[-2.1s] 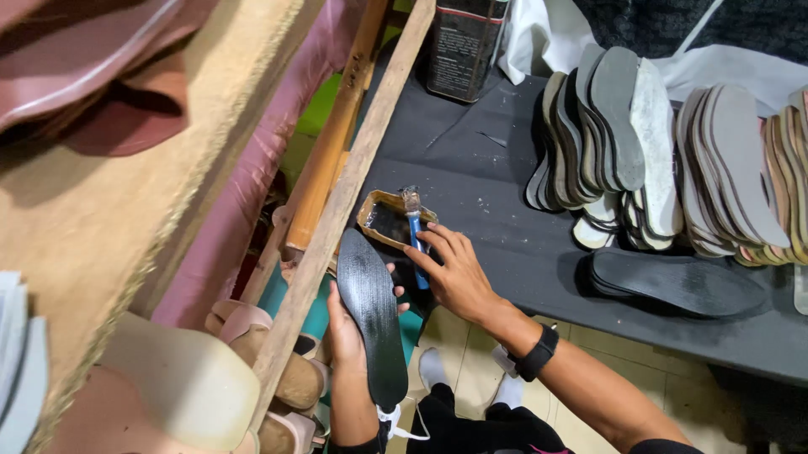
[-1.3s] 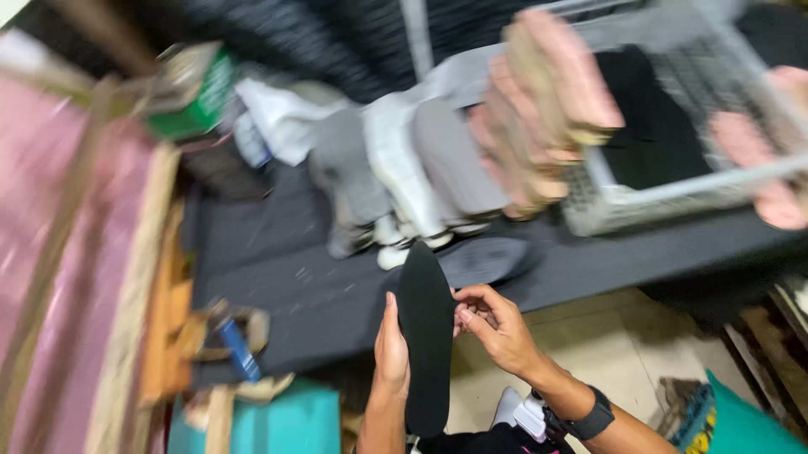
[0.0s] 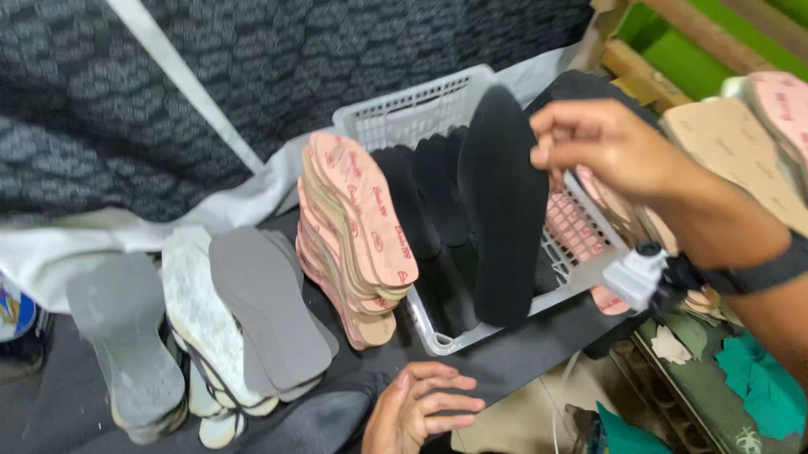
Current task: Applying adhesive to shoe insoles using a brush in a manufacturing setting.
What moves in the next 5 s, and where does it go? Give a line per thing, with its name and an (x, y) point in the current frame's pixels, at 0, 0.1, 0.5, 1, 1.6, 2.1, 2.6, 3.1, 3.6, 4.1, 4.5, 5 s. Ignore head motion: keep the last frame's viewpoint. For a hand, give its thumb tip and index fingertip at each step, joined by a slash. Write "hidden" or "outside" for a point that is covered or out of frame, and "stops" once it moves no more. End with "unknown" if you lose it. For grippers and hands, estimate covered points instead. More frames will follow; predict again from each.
black insole: (504, 204) (485, 179) (435, 219) (445, 282) stops
blue-handled glue brush: outside outside outside outside outside outside outside outside outside (402, 435) (401, 405) (384, 417)
left hand: (399, 368)/(447, 371) (394, 368)/(438, 369) (374, 372)/(412, 361) (368, 362)/(393, 335) (340, 437)/(351, 410) outside outside outside outside outside/(257, 418) outside/(263, 422) outside/(261, 426)
right hand: (542, 159)/(527, 149) (514, 132)/(503, 126) (443, 179)/(448, 180) (442, 198)/(427, 186) (588, 346)/(544, 322) outside outside outside outside (386, 437)/(389, 422) (389, 411)/(386, 398) (369, 425)/(366, 409)

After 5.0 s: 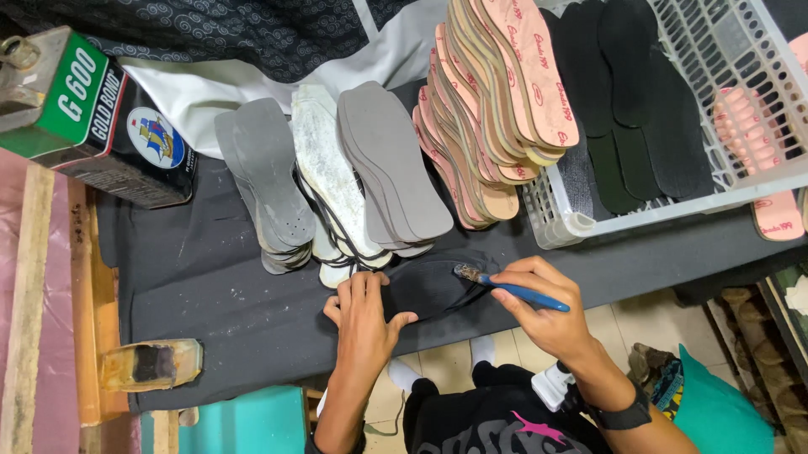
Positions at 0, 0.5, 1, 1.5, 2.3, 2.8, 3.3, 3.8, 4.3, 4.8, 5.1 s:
blue-handled glue brush: (510, 289) (536, 285) (348, 388) outside outside outside outside outside outside outside outside
black insole: (417, 290) (385, 332) (301, 400) (237, 426) (254, 429) (244, 442) (247, 440) (242, 413) (211, 400) (175, 381) (167, 379)
left hand: (415, 316)/(384, 280) (396, 342)/(388, 334) (290, 422)/(302, 355) (141, 426)/(227, 375) (168, 419)/(235, 389) (157, 434)/(226, 406) (166, 428)/(230, 401) (161, 398)/(219, 368) (112, 399)/(188, 355) (61, 390)/(128, 341) (44, 393)/(116, 339)
right hand: (495, 293)/(494, 278) (532, 288)/(524, 275) (347, 397)/(339, 375) outside outside outside outside outside outside outside outside

